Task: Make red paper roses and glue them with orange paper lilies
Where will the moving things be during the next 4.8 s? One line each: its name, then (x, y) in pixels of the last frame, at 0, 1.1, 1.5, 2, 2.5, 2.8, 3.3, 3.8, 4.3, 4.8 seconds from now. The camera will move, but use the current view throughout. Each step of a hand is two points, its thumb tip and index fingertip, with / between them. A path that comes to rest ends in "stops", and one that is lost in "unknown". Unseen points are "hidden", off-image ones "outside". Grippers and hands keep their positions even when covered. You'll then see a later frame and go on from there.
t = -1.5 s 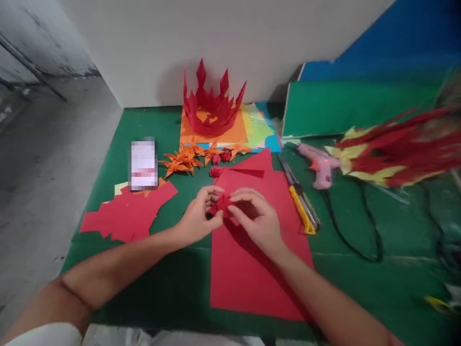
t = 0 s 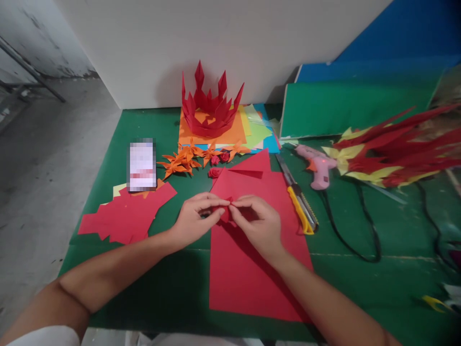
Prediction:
left hand: (224, 209)/(231, 206) (226, 207)/(222, 199) (223, 209)/(222, 195) (222, 209)/(218, 196) (222, 216)/(220, 199) (224, 215)/(217, 197) (227, 210)/(213, 192) (226, 205)/(210, 190) (224, 210)/(210, 199) (227, 211)/(206, 200)
right hand: (232, 205)/(232, 208) (231, 209)/(225, 208) (227, 207)/(230, 206) (227, 207)/(231, 214) (228, 208)/(229, 214) (229, 208)/(229, 211) (231, 210)/(225, 210) (236, 211)/(223, 210) (227, 209)/(230, 209) (229, 209)/(231, 213)

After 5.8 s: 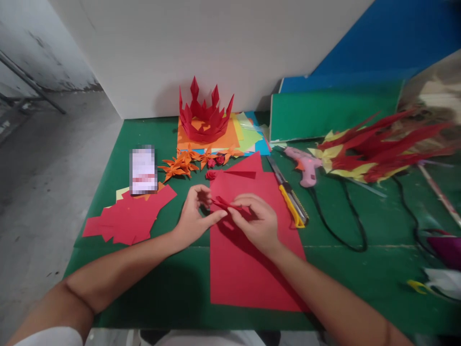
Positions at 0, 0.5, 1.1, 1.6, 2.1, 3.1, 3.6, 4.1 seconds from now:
red folded paper rose: (221, 205) (219, 194) (220, 198) (221, 198) (222, 201) (223, 203) (221, 209) (221, 210)
left hand: (226, 210)/(209, 193) (224, 198)/(221, 211) (226, 202)/(225, 211) (226, 205)/(229, 213) (228, 208)/(228, 211) (224, 205)/(216, 206) (224, 204)/(210, 201) (224, 204)/(220, 202)
right hand: (232, 206)/(233, 208) (230, 210)/(221, 209) (228, 204)/(228, 208) (227, 204)/(231, 210) (224, 203)/(233, 206) (228, 206)/(229, 195) (231, 205)/(230, 207) (229, 210)/(222, 209)

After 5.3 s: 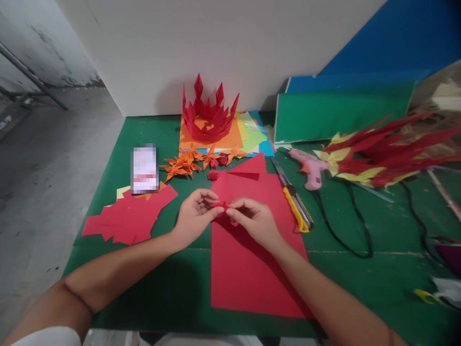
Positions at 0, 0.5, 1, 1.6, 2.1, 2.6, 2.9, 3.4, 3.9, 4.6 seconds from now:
red folded paper rose: (224, 207) (225, 208) (225, 213) (223, 212) (223, 211) (229, 214) (229, 219) (232, 223) (233, 224) (230, 217)
left hand: (224, 209)/(213, 199) (226, 212)/(215, 199) (228, 215)/(214, 202) (228, 211)/(215, 201) (226, 207)/(221, 202) (230, 212)/(225, 209) (229, 215)/(228, 214) (231, 219)/(230, 217) (231, 221)/(226, 221) (233, 219)/(226, 211)
right hand: (227, 210)/(230, 212) (226, 210)/(231, 213) (227, 210)/(228, 213) (231, 209)/(227, 212) (232, 214)/(222, 212) (233, 208)/(228, 210) (232, 213)/(229, 216) (233, 217)/(234, 220) (234, 219)/(237, 221) (233, 212)/(236, 213)

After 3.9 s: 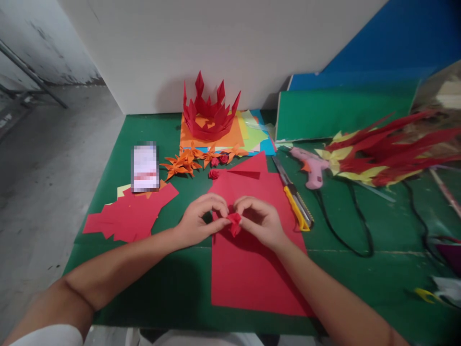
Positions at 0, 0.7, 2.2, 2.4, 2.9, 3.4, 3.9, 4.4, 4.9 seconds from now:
red folded paper rose: (234, 223) (231, 215) (227, 207) (225, 206) (227, 209) (227, 209) (225, 206) (228, 207) (229, 212)
left hand: (232, 220)/(227, 220) (234, 217)/(227, 209) (226, 202)/(220, 201) (222, 203)/(219, 203) (220, 209)/(222, 208) (222, 211)/(222, 211) (225, 203)/(213, 203) (229, 207)/(222, 200) (231, 213)/(226, 208)
right hand: (235, 217)/(238, 219) (233, 210)/(237, 212) (234, 202)/(237, 204) (223, 212)/(232, 210) (230, 207)/(232, 214) (230, 209)/(232, 212) (227, 208)/(230, 206) (230, 205)/(231, 204) (232, 209)/(236, 213)

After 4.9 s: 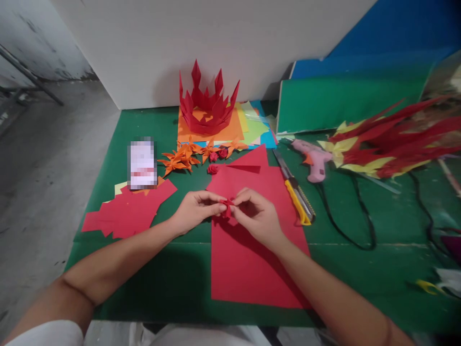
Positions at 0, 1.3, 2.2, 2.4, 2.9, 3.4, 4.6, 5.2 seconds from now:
red folded paper rose: (228, 208) (222, 201) (221, 197) (223, 199) (225, 202) (228, 205) (224, 199) (227, 202)
left hand: (230, 209)/(225, 204) (225, 199)/(215, 198) (224, 194)/(213, 196) (225, 196)/(214, 198) (226, 199)/(220, 198) (229, 203)/(221, 198) (217, 200)/(221, 202) (226, 208)/(225, 201)
right hand: (231, 205)/(235, 208) (230, 202)/(226, 202) (226, 205)/(228, 201) (229, 204)/(229, 205) (231, 206)/(232, 207) (234, 203)/(234, 201) (228, 202)/(228, 203) (236, 198)/(232, 200)

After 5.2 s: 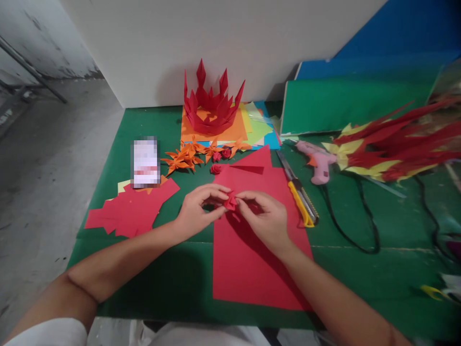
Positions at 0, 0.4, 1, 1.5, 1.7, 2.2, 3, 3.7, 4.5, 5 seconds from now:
left hand: (229, 208)/(229, 201) (233, 211)/(225, 203) (234, 206)/(223, 198) (230, 200)/(231, 196) (231, 202)/(231, 193) (231, 203)/(231, 192) (230, 202)/(231, 192) (233, 202)/(235, 199) (231, 208)/(234, 197) (232, 209)/(230, 195)

